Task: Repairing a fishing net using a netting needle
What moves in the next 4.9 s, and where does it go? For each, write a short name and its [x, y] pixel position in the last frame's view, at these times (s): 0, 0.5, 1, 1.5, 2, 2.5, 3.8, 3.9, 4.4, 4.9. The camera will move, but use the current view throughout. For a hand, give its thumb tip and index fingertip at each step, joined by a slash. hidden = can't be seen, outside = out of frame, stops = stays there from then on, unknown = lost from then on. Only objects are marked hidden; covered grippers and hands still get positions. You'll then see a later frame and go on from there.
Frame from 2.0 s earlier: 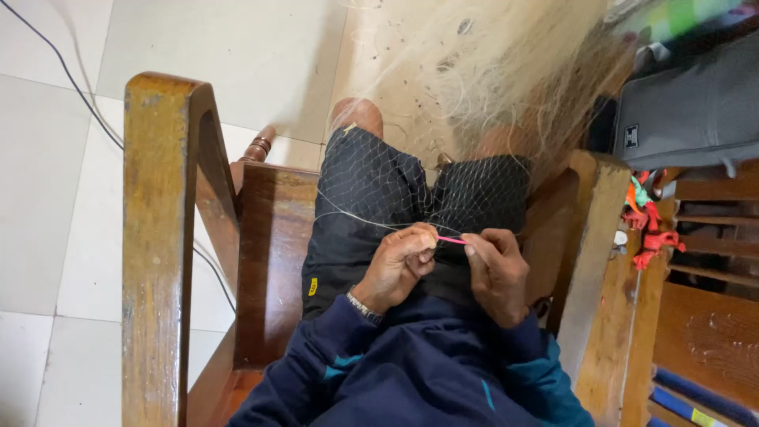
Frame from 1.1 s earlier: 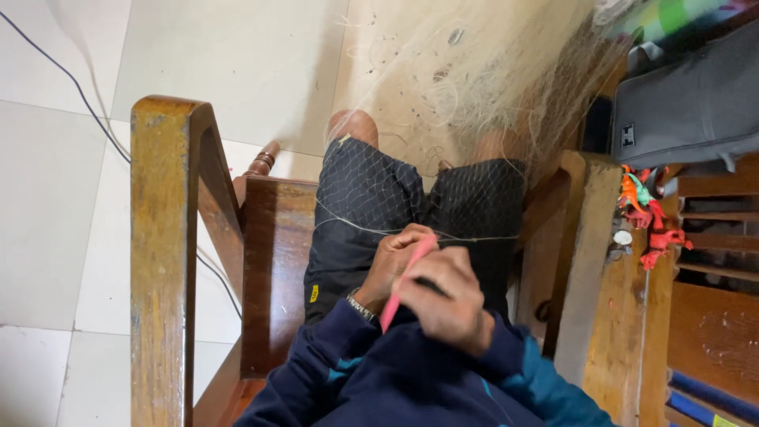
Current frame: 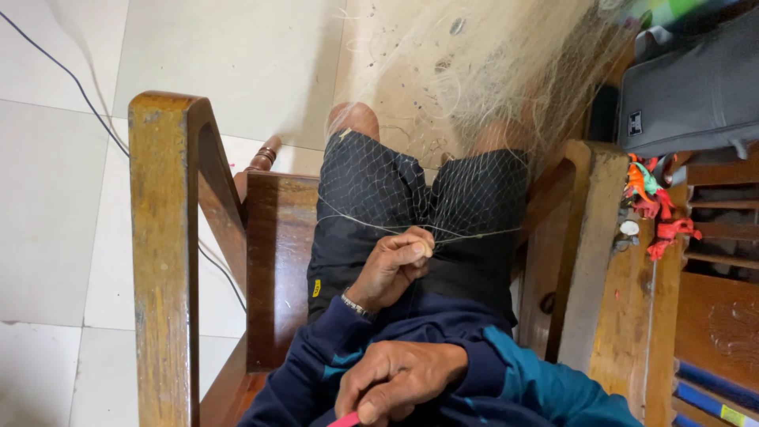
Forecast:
pink netting needle: [346, 420] [281, 418] [232, 289] [227, 280] [301, 208] [348, 235] [421, 230] [415, 237] [354, 317] [277, 418]
left hand: [423, 251]/[428, 257] [427, 243]/[426, 250] [431, 245]/[434, 249] [435, 244]/[437, 246] [431, 244]/[433, 244] [422, 241]/[423, 247] [435, 243]/[437, 239] [432, 243]/[436, 242] [428, 251]/[429, 260] [421, 245]/[425, 246]
right hand: [363, 415]/[349, 425] [303, 415]/[284, 411] [244, 299]/[224, 297] [237, 286]/[216, 271] [318, 229]/[294, 202] [351, 237]/[322, 246] [430, 234]/[427, 223] [428, 237]/[426, 235] outside [307, 403]/[282, 401]

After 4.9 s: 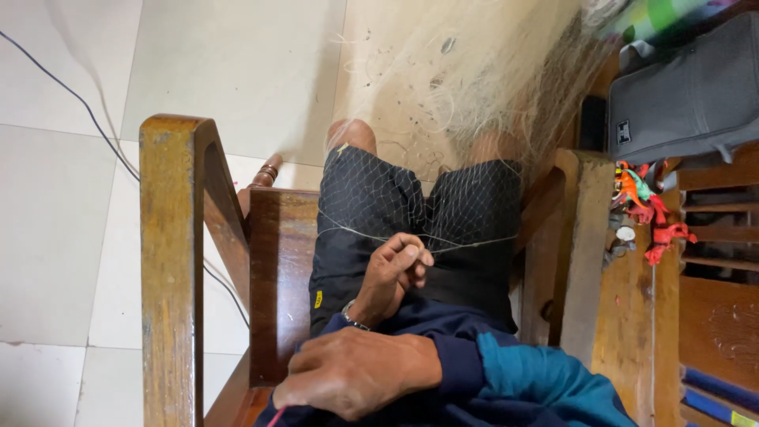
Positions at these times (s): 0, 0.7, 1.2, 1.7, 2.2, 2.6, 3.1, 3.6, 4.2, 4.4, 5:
pink netting needle: [277, 416] [420, 281] [447, 243] [391, 266] [318, 384] [309, 372] [552, 142] [553, 175] [469, 219] [483, 210] [413, 229]
left hand: [416, 248]/[420, 250] [415, 246]/[417, 254] [409, 240]/[415, 246] [412, 241]/[416, 243] [416, 245]/[422, 249] [416, 250]/[417, 245] [420, 250]/[419, 248] [445, 257]/[451, 253] [444, 264]/[450, 257] stops
right hand: [307, 402]/[282, 400] [444, 277]/[429, 280] [465, 239]/[463, 241] [404, 258]/[402, 259] [336, 361]/[319, 372] [344, 350]/[327, 349] [545, 161]/[554, 153] [553, 185]/[557, 181] [486, 212]/[490, 222] [460, 226]/[464, 231] [429, 256]/[425, 229]

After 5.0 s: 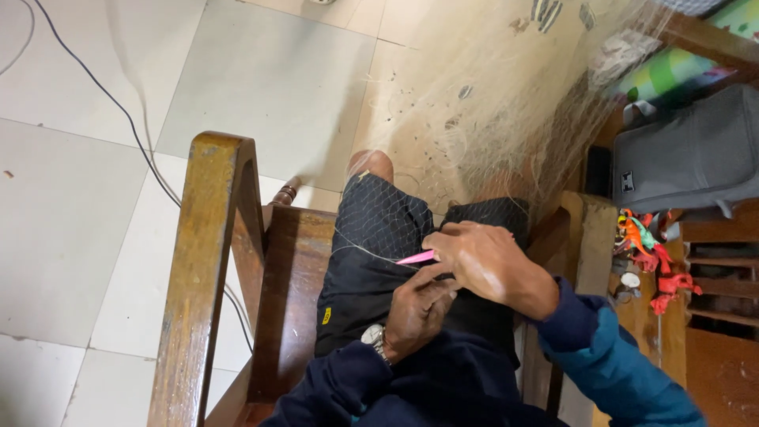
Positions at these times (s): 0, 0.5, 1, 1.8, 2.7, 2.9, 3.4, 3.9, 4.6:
pink netting needle: [427, 255] [501, 233] [438, 251] [297, 342] [440, 220] [453, 256] [464, 229] stops
left hand: [452, 292]/[461, 283] [448, 289]/[458, 286] [444, 293]/[455, 285] [407, 266]/[411, 259] [403, 253]/[409, 231] [422, 241]/[425, 216] [423, 213]/[433, 195] [426, 213]/[433, 195] [425, 225]/[430, 208]
right hand: [440, 281]/[438, 255] [468, 245]/[476, 252] [455, 257]/[446, 246] [294, 335]/[282, 348] [446, 226]/[442, 225] [448, 241]/[444, 243] [465, 211]/[462, 218] stops

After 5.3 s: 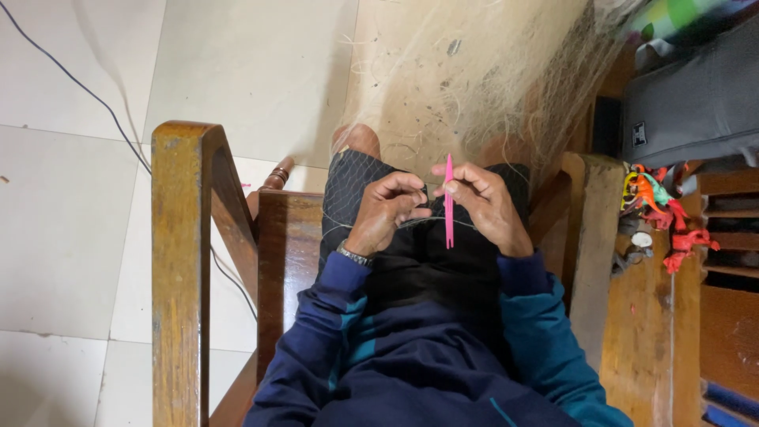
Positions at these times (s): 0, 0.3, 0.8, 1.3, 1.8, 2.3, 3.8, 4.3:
pink netting needle: [448, 202] [450, 207] [464, 232] [285, 316] [276, 315] [266, 338] [268, 330] [434, 221]
translucent fishing net: [472, 122] [473, 123] [463, 126] [464, 129] [462, 127] [461, 127] [461, 125] [454, 122]
left hand: [420, 201]/[421, 185] [421, 207]/[421, 193] [408, 241]/[405, 231] [409, 258]/[405, 247] [408, 254]/[406, 243] [410, 249]/[410, 242] [411, 249]/[412, 253] [411, 248]/[413, 247]
right hand: [445, 183]/[440, 188] [447, 188]/[440, 191] [463, 222]/[459, 221] [286, 317]/[278, 318] [275, 324]/[269, 324] [264, 346]/[256, 345] [249, 348]/[258, 346] [452, 222]/[446, 217]

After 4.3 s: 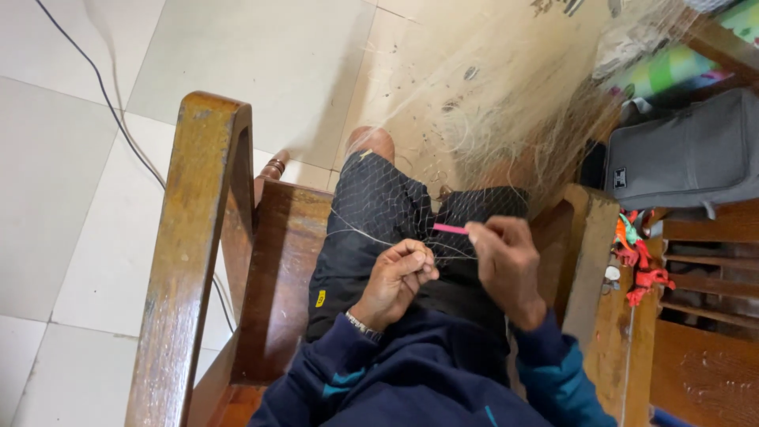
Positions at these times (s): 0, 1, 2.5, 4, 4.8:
pink netting needle: [457, 230] [423, 229] [299, 376] [304, 371] [457, 237]
left hand: [424, 255]/[425, 253] [436, 248]/[434, 247] [433, 251]/[430, 255] [418, 251]/[421, 257] [411, 236]/[418, 245]
right hand: [475, 233]/[469, 228] [436, 239]/[433, 222] [344, 361]/[325, 368] [341, 353]/[322, 353] [472, 235]/[464, 234]

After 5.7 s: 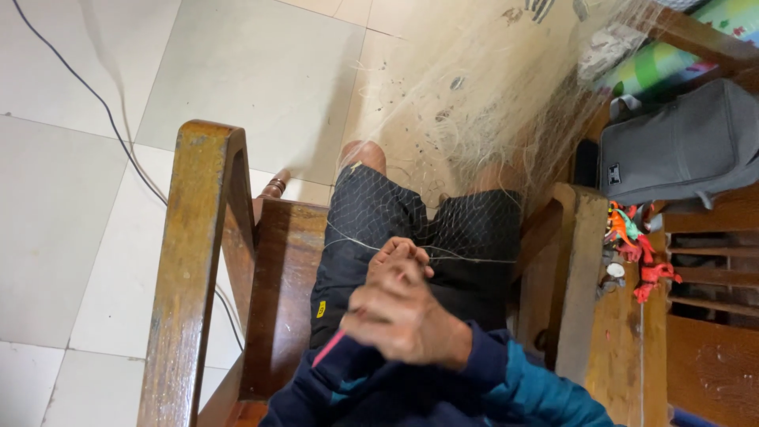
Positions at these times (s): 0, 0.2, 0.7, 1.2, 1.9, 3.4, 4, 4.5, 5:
pink netting needle: [336, 339] [317, 385] [309, 385] [298, 384] [453, 267] [464, 273] [554, 254] [655, 215] [473, 228]
translucent fishing net: [473, 147] [473, 148] [477, 147] [480, 149] [478, 148] [484, 152] [487, 152] [473, 147] [454, 142]
left hand: [405, 249]/[413, 251] [406, 248]/[414, 251] [420, 260]/[407, 254] [432, 269]/[428, 261] [402, 244]/[409, 262] [415, 241]/[417, 263] [419, 245]/[423, 265] [431, 263]/[435, 264] [442, 277]/[446, 277]
right hand: [357, 323]/[348, 323] [331, 362]/[319, 372] [324, 420]/[298, 418] [319, 378]/[307, 368] [464, 273]/[457, 268] [470, 282]/[471, 285] [537, 256]/[531, 254] [649, 230]/[666, 198] [494, 228]/[482, 224]

